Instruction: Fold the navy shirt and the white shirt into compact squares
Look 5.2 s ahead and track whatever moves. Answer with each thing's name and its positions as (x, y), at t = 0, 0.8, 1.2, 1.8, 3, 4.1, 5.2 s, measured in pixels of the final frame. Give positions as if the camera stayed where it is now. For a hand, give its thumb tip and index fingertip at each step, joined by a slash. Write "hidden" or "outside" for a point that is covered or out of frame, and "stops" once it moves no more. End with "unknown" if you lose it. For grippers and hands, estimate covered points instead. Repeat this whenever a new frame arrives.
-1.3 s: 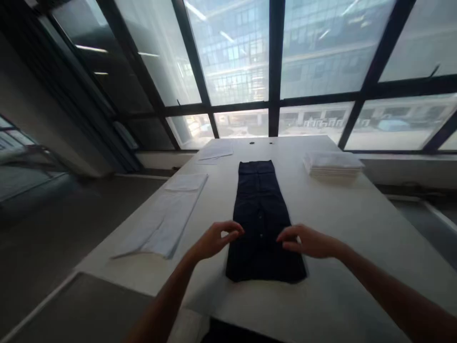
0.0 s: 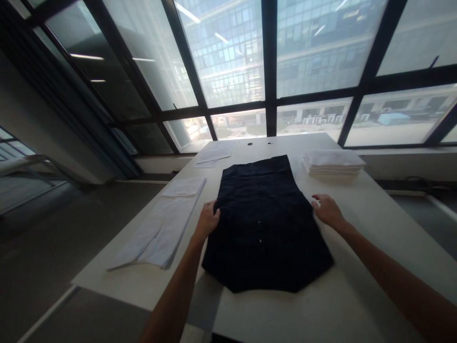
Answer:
navy button-up shirt: (260, 215) (260, 215) (262, 215) (261, 222) (261, 197) stops
left hand: (217, 209)/(217, 201) (212, 216)/(216, 203) (215, 236)/(218, 227) (250, 271)/(258, 274) (261, 219)/(262, 205) (263, 219)/(261, 206) (227, 205)/(223, 194)
right hand: (312, 201)/(311, 197) (304, 209)/(302, 197) (318, 224)/(315, 218) (275, 263)/(267, 261) (264, 209)/(264, 198) (262, 207)/(262, 197) (290, 202)/(291, 191)

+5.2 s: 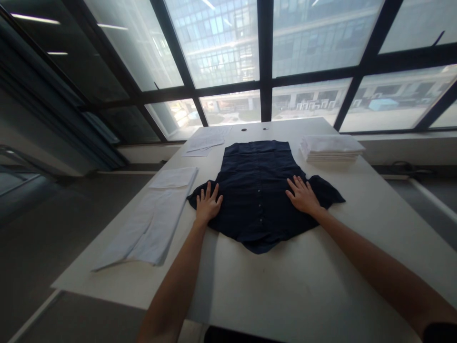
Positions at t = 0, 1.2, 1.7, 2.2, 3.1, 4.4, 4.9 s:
navy button-up shirt: (260, 188) (264, 200) (263, 201) (264, 215) (264, 218) (266, 233) (267, 234)
left hand: (222, 196)/(217, 185) (259, 197)/(260, 185) (239, 188)/(235, 179) (233, 199)/(229, 190) (233, 181)/(228, 174) (256, 180)/(254, 172) (245, 171)/(242, 165)
right hand: (288, 190)/(289, 179) (270, 196)/(267, 183) (286, 182)/(289, 173) (293, 193)/(294, 182) (285, 176)/(288, 167) (263, 179)/(263, 170) (272, 167)/(275, 160)

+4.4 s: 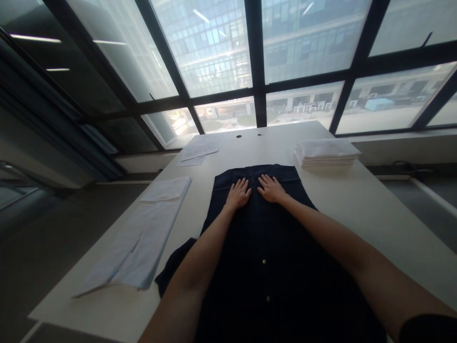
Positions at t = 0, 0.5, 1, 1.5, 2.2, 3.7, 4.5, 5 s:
navy button-up shirt: (263, 246) (263, 247) (265, 248) (263, 240) (259, 233) (254, 202) stops
left hand: (250, 189)/(249, 180) (239, 180)/(236, 173) (231, 176)/(228, 171) (234, 227)/(239, 211) (226, 263)/(229, 241) (255, 271)/(265, 249) (247, 253)/(250, 243) (251, 252)/(258, 237)
right hand: (258, 188)/(258, 178) (267, 175)/(270, 167) (274, 171)/(275, 164) (276, 199)/(273, 187) (297, 247)/(291, 226) (288, 247)/(270, 236) (281, 247)/(274, 226) (278, 254)/(262, 243)

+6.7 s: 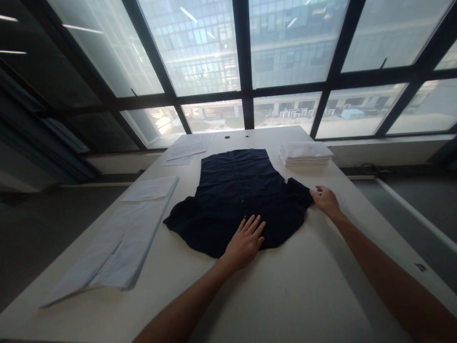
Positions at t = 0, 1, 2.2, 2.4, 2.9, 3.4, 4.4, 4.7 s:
left hand: (264, 238)/(267, 222) (264, 238)/(267, 223) (181, 215)/(178, 208) (177, 222)/(172, 219) (178, 200)/(185, 198) (215, 211)/(213, 200) (225, 222)/(228, 209) (225, 221)/(229, 208)
right hand: (311, 190)/(314, 187) (272, 191)/(271, 181) (249, 219)/(245, 209) (250, 218)/(246, 210) (250, 218)/(247, 211) (256, 210)/(252, 201) (264, 210)/(265, 196) (264, 210)/(264, 198)

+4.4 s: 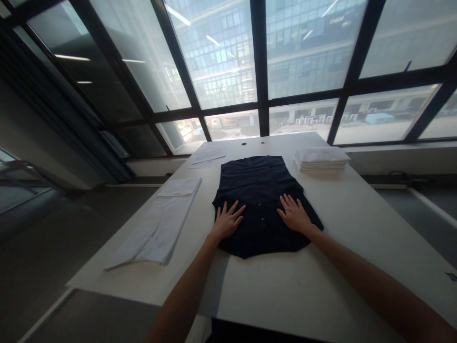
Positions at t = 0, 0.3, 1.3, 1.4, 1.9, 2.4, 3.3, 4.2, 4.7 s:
left hand: (242, 217)/(245, 206) (243, 216)/(246, 205) (244, 218)/(245, 204) (244, 218)/(245, 204) (244, 217)/(246, 204) (243, 217)/(245, 206) (237, 211)/(241, 204) (242, 215)/(244, 204) (253, 224)/(257, 211)

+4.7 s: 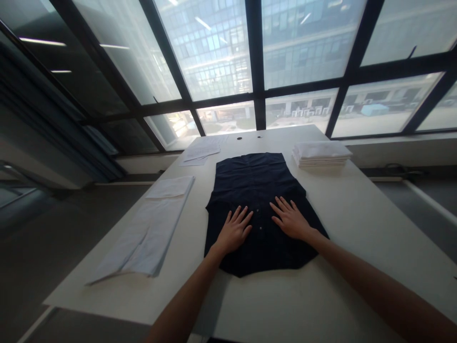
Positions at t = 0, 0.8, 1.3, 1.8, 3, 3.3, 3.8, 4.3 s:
navy button-up shirt: (258, 208) (259, 217) (257, 221) (259, 221) (253, 221) (258, 220) stops
left hand: (251, 228)/(254, 213) (262, 221)/(264, 207) (262, 221)/(264, 207) (262, 221)/(263, 208) (238, 191)/(238, 185) (259, 214)/(262, 204) (263, 219)/(265, 208) (263, 220)/(266, 208)
right hand: (273, 218)/(270, 204) (264, 202)/(258, 193) (274, 179)/(275, 172) (268, 194)/(264, 186) unknown

